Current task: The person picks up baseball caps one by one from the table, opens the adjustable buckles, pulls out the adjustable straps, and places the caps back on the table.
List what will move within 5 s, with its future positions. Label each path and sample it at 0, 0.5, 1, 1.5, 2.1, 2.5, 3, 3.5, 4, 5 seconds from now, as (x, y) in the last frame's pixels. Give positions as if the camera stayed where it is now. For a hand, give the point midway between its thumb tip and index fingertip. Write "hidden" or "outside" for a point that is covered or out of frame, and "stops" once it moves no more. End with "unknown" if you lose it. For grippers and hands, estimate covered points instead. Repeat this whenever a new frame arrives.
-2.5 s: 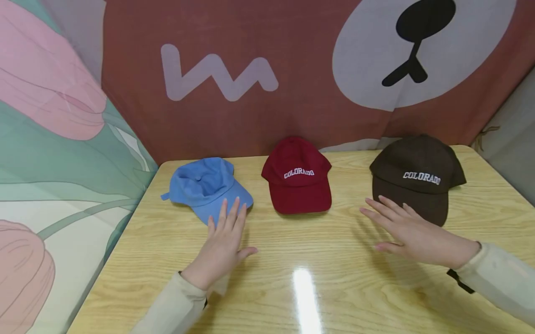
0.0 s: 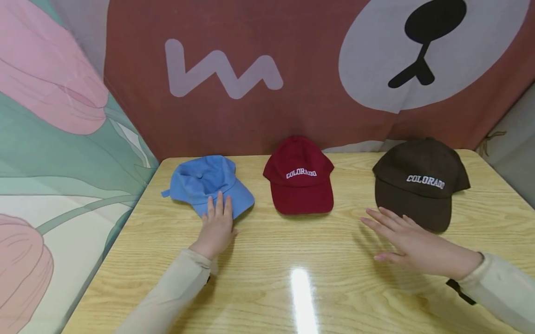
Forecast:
light blue baseball cap: (209, 186) (209, 186) (209, 186) (210, 189) (221, 182) (226, 184) (232, 178) (245, 180) (256, 184) (272, 188)
left hand: (235, 214) (231, 210) (230, 212) (224, 212) (205, 202) (191, 200) (181, 200) (187, 200) (197, 201) (212, 201)
right hand: (370, 239) (370, 240) (370, 240) (369, 241) (368, 241) (369, 242) (368, 242) (366, 241) (364, 240) (354, 235)

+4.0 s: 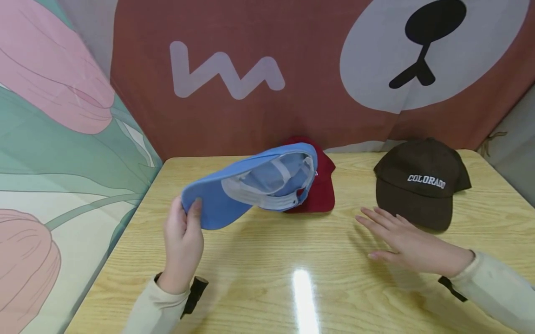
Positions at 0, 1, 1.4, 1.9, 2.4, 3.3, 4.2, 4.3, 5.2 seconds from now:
light blue baseball cap: (257, 182) (273, 186) (279, 185) (284, 182) (289, 182) (305, 185) (318, 192) (317, 194) (321, 200)
left hand: (200, 198) (215, 198) (218, 198) (222, 199) (228, 201) (244, 209) (262, 224) (264, 224) (278, 233)
right hand: (365, 238) (355, 233) (352, 227) (343, 217) (342, 214) (350, 211) (372, 189) (373, 187) (373, 175)

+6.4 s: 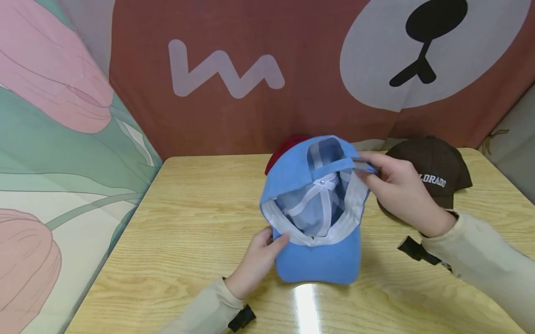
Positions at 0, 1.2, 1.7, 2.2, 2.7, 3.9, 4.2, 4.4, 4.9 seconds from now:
light blue baseball cap: (316, 205) (308, 198) (319, 201) (336, 198) (341, 193) (329, 198) (324, 201) (323, 201) (318, 202)
left hand: (291, 231) (284, 216) (295, 222) (293, 232) (284, 225) (318, 215) (311, 204) (307, 200) (302, 193)
right hand: (356, 165) (346, 184) (358, 171) (368, 164) (378, 161) (355, 168) (350, 171) (352, 173) (356, 192)

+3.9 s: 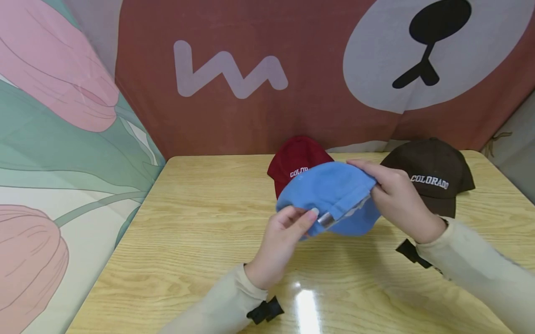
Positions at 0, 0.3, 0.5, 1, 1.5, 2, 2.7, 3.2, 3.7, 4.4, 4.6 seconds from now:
light blue baseball cap: (331, 198) (326, 201) (325, 201) (321, 202) (320, 201) (338, 192) (336, 194) (333, 201) (333, 203) (328, 205) (325, 205)
left hand: (320, 215) (313, 203) (310, 200) (305, 193) (314, 206) (322, 207) (322, 208) (319, 217) (321, 222) (323, 220) (319, 222)
right hand: (358, 169) (353, 171) (355, 174) (359, 192) (344, 191) (349, 192) (338, 200) stops

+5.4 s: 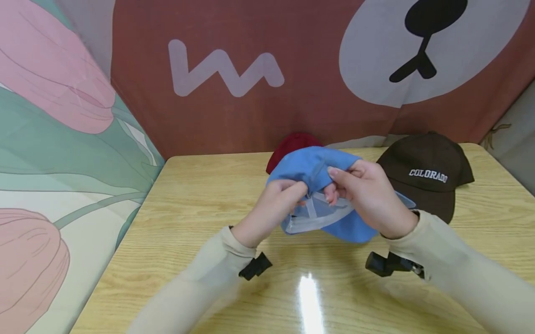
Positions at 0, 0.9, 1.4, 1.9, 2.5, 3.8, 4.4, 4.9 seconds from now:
light blue baseball cap: (325, 192) (313, 179) (314, 180) (320, 196) (300, 192) (325, 212) (331, 224) (325, 224)
left hand: (301, 197) (307, 191) (307, 187) (299, 181) (300, 154) (313, 162) (308, 179) (306, 176)
right hand: (331, 176) (328, 169) (329, 165) (326, 174) (311, 150) (324, 162) (324, 177) (329, 180)

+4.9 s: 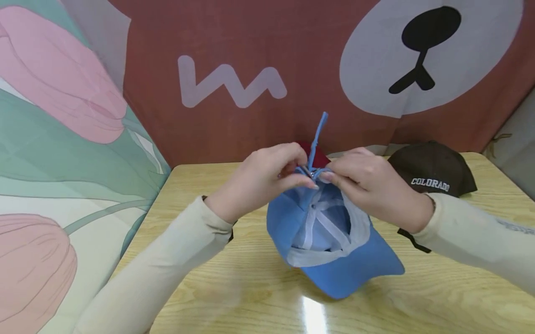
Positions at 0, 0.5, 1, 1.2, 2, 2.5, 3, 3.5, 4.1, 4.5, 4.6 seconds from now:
light blue baseball cap: (326, 228) (325, 221) (304, 214) (303, 214) (303, 208) (305, 207) (310, 204) (320, 197) (321, 203) stops
left hand: (308, 182) (305, 181) (302, 166) (299, 163) (300, 156) (303, 157) (309, 157) stops
right hand: (330, 185) (334, 180) (326, 181) (332, 184) (329, 167) (333, 165) (333, 157) (334, 151) (340, 157) stops

